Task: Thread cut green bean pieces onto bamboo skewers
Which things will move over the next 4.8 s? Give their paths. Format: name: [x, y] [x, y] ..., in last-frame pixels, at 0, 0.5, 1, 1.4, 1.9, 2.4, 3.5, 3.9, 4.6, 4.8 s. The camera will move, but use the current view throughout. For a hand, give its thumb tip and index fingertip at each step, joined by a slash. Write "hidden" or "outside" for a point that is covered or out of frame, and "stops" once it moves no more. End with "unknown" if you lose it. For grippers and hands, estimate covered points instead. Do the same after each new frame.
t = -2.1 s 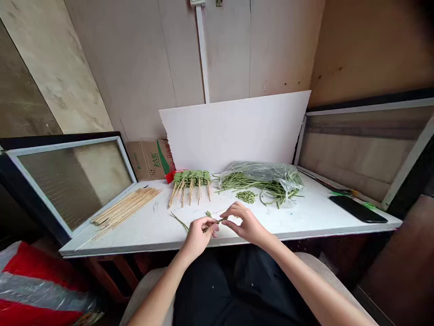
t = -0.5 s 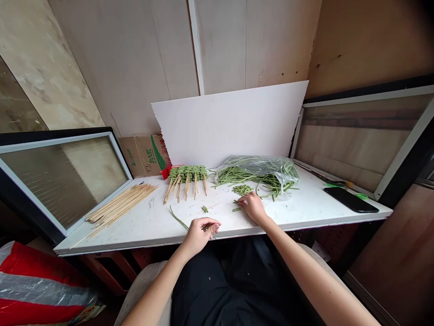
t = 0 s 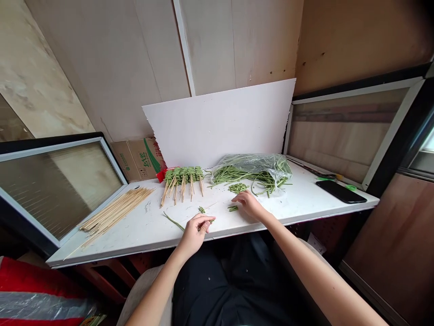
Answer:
long green bean: [181, 226] [183, 228] [187, 226] [188, 225] [186, 227] [186, 227] [192, 225] stops
left hand: [211, 220]/[216, 219] [212, 221]/[210, 214] [211, 220]/[210, 219] [206, 225]/[211, 229] [207, 219]/[210, 224] [208, 219]/[210, 220] [208, 219]/[210, 222] [207, 224]/[209, 233] [206, 216]/[212, 216] [209, 218]/[213, 217]
right hand: [238, 199]/[232, 202] [213, 227]/[209, 217] [211, 221]/[208, 218] [212, 220]/[211, 226] [214, 213]/[214, 213] [237, 202]/[233, 204] [212, 217]/[208, 220] [211, 218]/[210, 227] [235, 198]/[232, 198] [239, 202]/[236, 204]

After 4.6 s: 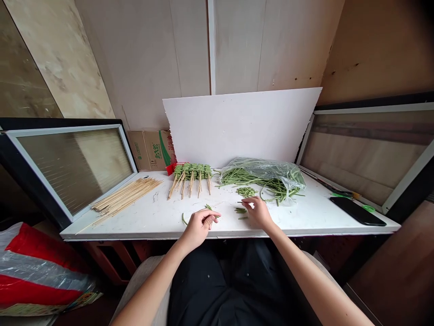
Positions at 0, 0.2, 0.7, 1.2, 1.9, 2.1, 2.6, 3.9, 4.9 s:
long green bean: [201, 221] [202, 221] [206, 221] [210, 217] [208, 224] [205, 221] [205, 217] [213, 220] [211, 216]
left hand: [216, 214]/[221, 216] [219, 217]/[221, 217] [219, 218]/[218, 211] [217, 214]/[217, 214] [218, 221]/[221, 227] [219, 217]/[221, 219] [214, 212]/[217, 209] [218, 218]/[221, 221] [217, 215]/[220, 209]
right hand: [244, 201]/[241, 201] [247, 205]/[243, 208] [220, 224]/[217, 216] [222, 217]/[218, 214] [224, 218]/[224, 221] [232, 203]/[229, 204] [248, 205]/[244, 205] [223, 215]/[219, 218] [239, 211]/[242, 212]

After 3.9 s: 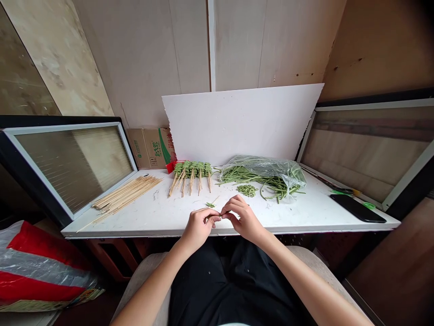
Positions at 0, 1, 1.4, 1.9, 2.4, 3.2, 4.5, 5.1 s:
left hand: [219, 216]/[222, 218] [218, 213]/[220, 207] [222, 217]/[222, 208] [220, 216]/[221, 216] [221, 218]/[222, 219] [224, 222]/[221, 231] [224, 220]/[221, 209] [223, 215]/[222, 218]
right hand: [224, 213]/[220, 216] [240, 209]/[242, 210] [224, 222]/[220, 215] [223, 216]/[221, 215] [223, 216]/[221, 218] [225, 222]/[225, 226] [225, 215]/[223, 214] [223, 217]/[223, 215]

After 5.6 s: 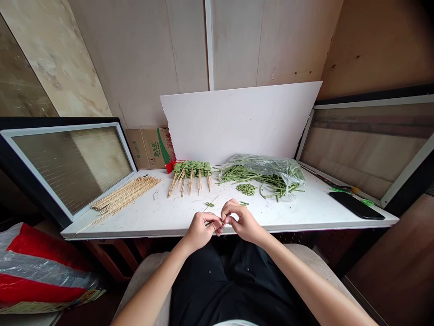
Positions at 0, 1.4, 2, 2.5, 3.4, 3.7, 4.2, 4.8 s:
long green bean: [213, 223] [214, 219] [216, 218] [217, 223] [216, 222] [221, 219] [220, 209] [220, 215]
left hand: [226, 220]/[223, 231] [223, 215]/[221, 205] [224, 219]/[225, 220] [225, 220]/[226, 227] [222, 213]/[220, 216] [222, 213]/[220, 214] [217, 207]/[214, 206] [224, 214]/[224, 215]
right hand: [222, 216]/[223, 223] [223, 221]/[220, 217] [226, 213]/[223, 218] [222, 219]/[225, 223] [247, 200]/[247, 202] [245, 201]/[247, 205] [224, 213]/[223, 210] [225, 213]/[224, 214]

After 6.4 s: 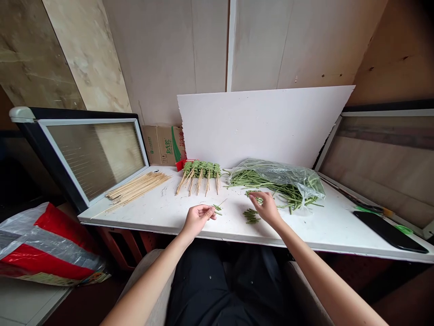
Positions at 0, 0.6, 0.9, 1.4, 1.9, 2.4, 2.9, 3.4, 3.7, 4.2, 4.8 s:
long green bean: [210, 212] [232, 225] [240, 225] [251, 222] [253, 218] [261, 193] [258, 207] [258, 205] [259, 205] stops
bamboo skewer with two bean pieces: [217, 207] [217, 207] [217, 207] [219, 210] [224, 211] [226, 198] [233, 206] stops
left hand: [216, 208]/[215, 211] [229, 219]/[228, 224] [206, 218]/[206, 216] [205, 216]/[206, 221] [203, 219]/[209, 220] [213, 209]/[216, 210] [217, 212]/[220, 214] [219, 212]/[220, 215] [218, 212]/[220, 215] [218, 212]/[220, 214] [216, 215]/[219, 217]
right hand: [250, 196]/[248, 195] [238, 228]/[234, 226] [244, 228]/[240, 230] [254, 225]/[250, 224] [256, 222]/[252, 220] [263, 193]/[260, 193] [262, 201]/[258, 201] [261, 202]/[256, 203] [262, 203]/[256, 204] [261, 203]/[256, 203] [260, 205]/[257, 207]

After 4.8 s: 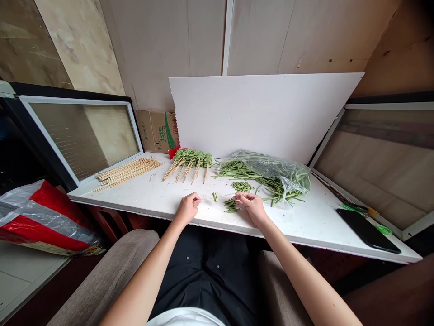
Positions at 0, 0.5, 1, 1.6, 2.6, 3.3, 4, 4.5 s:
long green bean: [236, 197] [240, 193] [245, 191] [242, 193] [246, 192] [237, 195] [238, 200] hidden
bamboo skewer with two bean pieces: [215, 197] [217, 196] [223, 196] [222, 197] [225, 195] [225, 196] [222, 191] [224, 193]
left hand: [196, 201]/[199, 203] [199, 200]/[201, 203] [203, 201]/[207, 203] stops
right hand: [237, 194]/[236, 196] [239, 191]/[238, 193] [244, 190]/[243, 193] [241, 191]/[240, 195] [247, 188]/[244, 191] [237, 193]/[236, 197] [237, 200]/[235, 200] [238, 203]/[238, 206]

